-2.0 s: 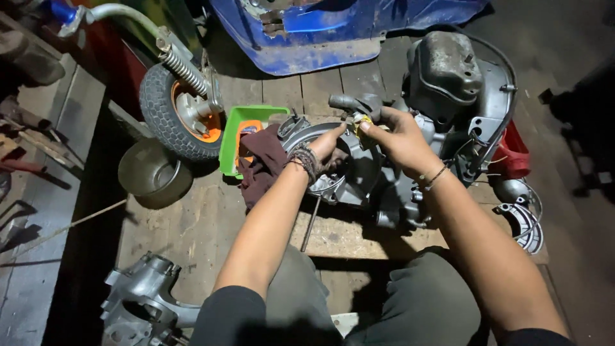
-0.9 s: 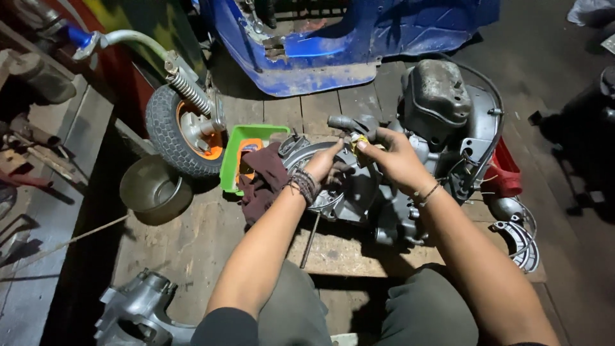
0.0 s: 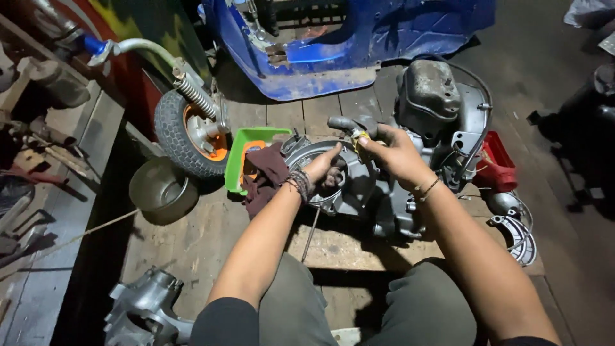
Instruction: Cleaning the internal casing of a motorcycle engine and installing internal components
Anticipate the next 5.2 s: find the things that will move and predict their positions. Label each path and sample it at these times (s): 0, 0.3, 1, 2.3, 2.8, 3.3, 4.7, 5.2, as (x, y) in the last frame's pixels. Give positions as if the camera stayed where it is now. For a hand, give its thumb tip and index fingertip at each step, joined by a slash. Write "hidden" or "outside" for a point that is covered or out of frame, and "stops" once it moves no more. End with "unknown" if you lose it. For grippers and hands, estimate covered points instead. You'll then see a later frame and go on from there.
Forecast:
small yellow and white tube: (358, 138) (357, 139) (359, 141) (356, 139) (355, 138) (343, 141) (347, 142) (338, 145)
left hand: (342, 144)/(346, 164) (351, 142)/(343, 162) (357, 146)/(351, 168) (344, 195)/(325, 207) (334, 173)/(326, 198) (324, 142)/(330, 136) (340, 156)/(332, 131) (333, 159)/(330, 126)
right hand: (359, 138)/(363, 141) (357, 140)/(360, 142) (356, 140)/(361, 141) (355, 137)/(359, 140) (354, 137)/(358, 137) (347, 142)/(348, 137) (349, 137)/(341, 127) (342, 148)/(335, 116)

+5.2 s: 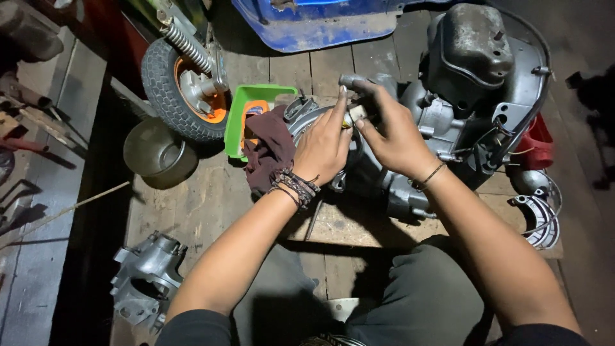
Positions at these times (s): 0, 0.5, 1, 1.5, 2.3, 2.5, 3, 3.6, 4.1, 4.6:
small yellow and white tube: (355, 114) (357, 117) (355, 119) (358, 118) (378, 129) hidden hidden hidden hidden (404, 138)
left hand: (347, 131)/(345, 90) (344, 133)/(347, 91) (345, 135)/(346, 95) (346, 137)/(354, 95) (373, 146)/(372, 100) (326, 130)/(326, 101) (320, 127)/(322, 119) (338, 113)/(334, 114) (295, 90)/(285, 77) (313, 138)/(302, 117)
right hand: (359, 119)/(354, 78) (351, 117)/(354, 86) (357, 126)/(369, 114) (353, 122)/(373, 126) (394, 131)/(399, 116) (421, 139)/(431, 102) (420, 138)/(427, 135) (401, 139)/(420, 119) (367, 139)/(381, 110) (340, 111)/(345, 110)

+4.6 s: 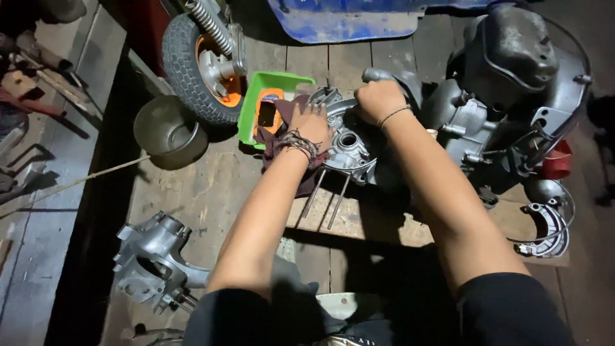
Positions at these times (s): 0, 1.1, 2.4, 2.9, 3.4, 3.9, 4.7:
left hand: (334, 127)/(323, 105) (334, 126)/(324, 106) (333, 127)/(322, 106) (335, 129)/(322, 106) (342, 137)/(328, 116) (342, 138)/(330, 115) (336, 143)/(328, 118)
right hand: (362, 104)/(367, 103) (369, 104)/(372, 106) (377, 121)/(380, 118) (376, 116)/(378, 119) (375, 108)/(375, 111) (378, 116)/(381, 118) (360, 160)/(365, 155)

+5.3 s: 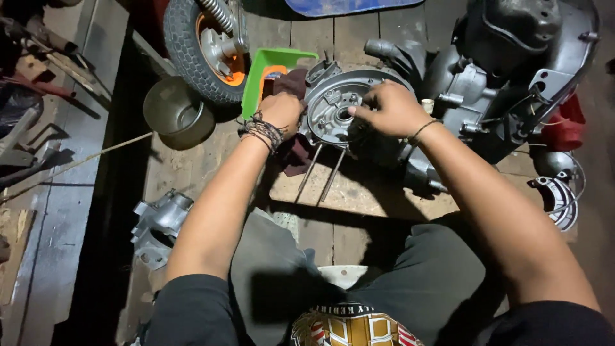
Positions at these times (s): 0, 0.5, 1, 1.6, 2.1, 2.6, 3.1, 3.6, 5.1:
maroon cloth rag: (292, 113) (289, 113) (338, 73) (341, 70) (347, 75) (327, 103) (291, 115) stops
left hand: (294, 123)/(291, 117) (283, 109)/(276, 109) (336, 78)/(334, 57) (302, 69)/(307, 62) (302, 87)/(313, 72) (324, 69)/(322, 58) (360, 140)/(354, 136) (369, 129)/(368, 119) (363, 136)/(363, 115)
right hand: (354, 105)/(367, 112) (357, 122)/(358, 89) (342, 99)/(330, 82) (386, 62)/(396, 53) (397, 51)/(411, 41) (383, 51)/(384, 40) (377, 115)/(376, 103) (379, 108)/(377, 88) (380, 111)/(376, 91)

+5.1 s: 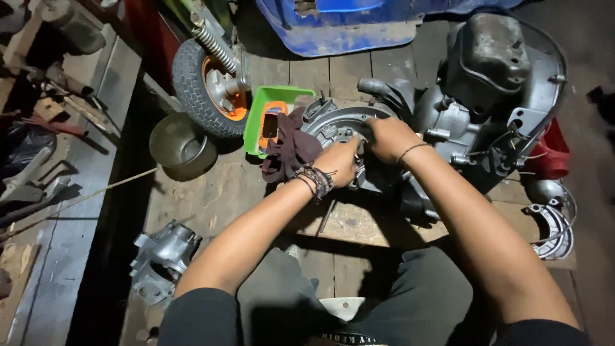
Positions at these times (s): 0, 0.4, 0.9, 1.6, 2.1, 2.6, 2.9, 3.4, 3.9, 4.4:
maroon cloth rag: (289, 149) (293, 148) (296, 133) (293, 151) (292, 150) (294, 146) (294, 151) stops
left hand: (358, 167)/(357, 147) (357, 157)/(361, 144) (342, 143)/(346, 126) (363, 169)/(365, 142) (361, 166)/(365, 147) (358, 161)/(356, 135) (368, 168)/(367, 156) (365, 164)/(368, 147) (369, 155)/(369, 129) (365, 165)/(361, 147)
right hand: (373, 143)/(369, 125) (372, 142)/(367, 124) (372, 126)/(370, 111) (369, 138)/(366, 125) (375, 140)/(366, 129) (377, 125)/(373, 108) (370, 131)/(369, 120) (368, 131)/(369, 119) (370, 122)/(369, 116) (357, 112)/(372, 113)

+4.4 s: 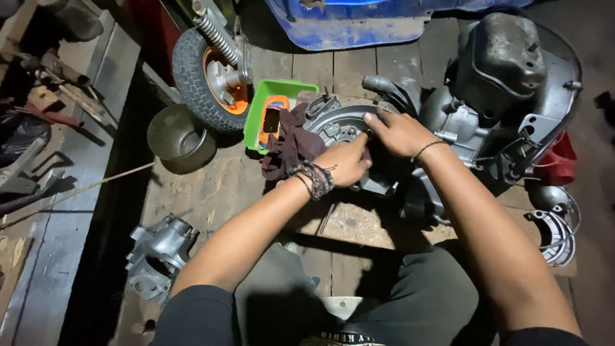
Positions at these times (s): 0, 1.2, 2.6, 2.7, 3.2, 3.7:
left hand: (370, 164)/(366, 146) (383, 151)/(371, 129) (384, 144)/(374, 109) (386, 135)/(372, 106) (394, 131)/(368, 104) (394, 128)/(373, 103)
right hand: (363, 110)/(378, 111) (363, 114)/(374, 111) (408, 83)/(406, 69) (443, 66)/(440, 51) (468, 104)/(495, 60) (429, 132)/(444, 88)

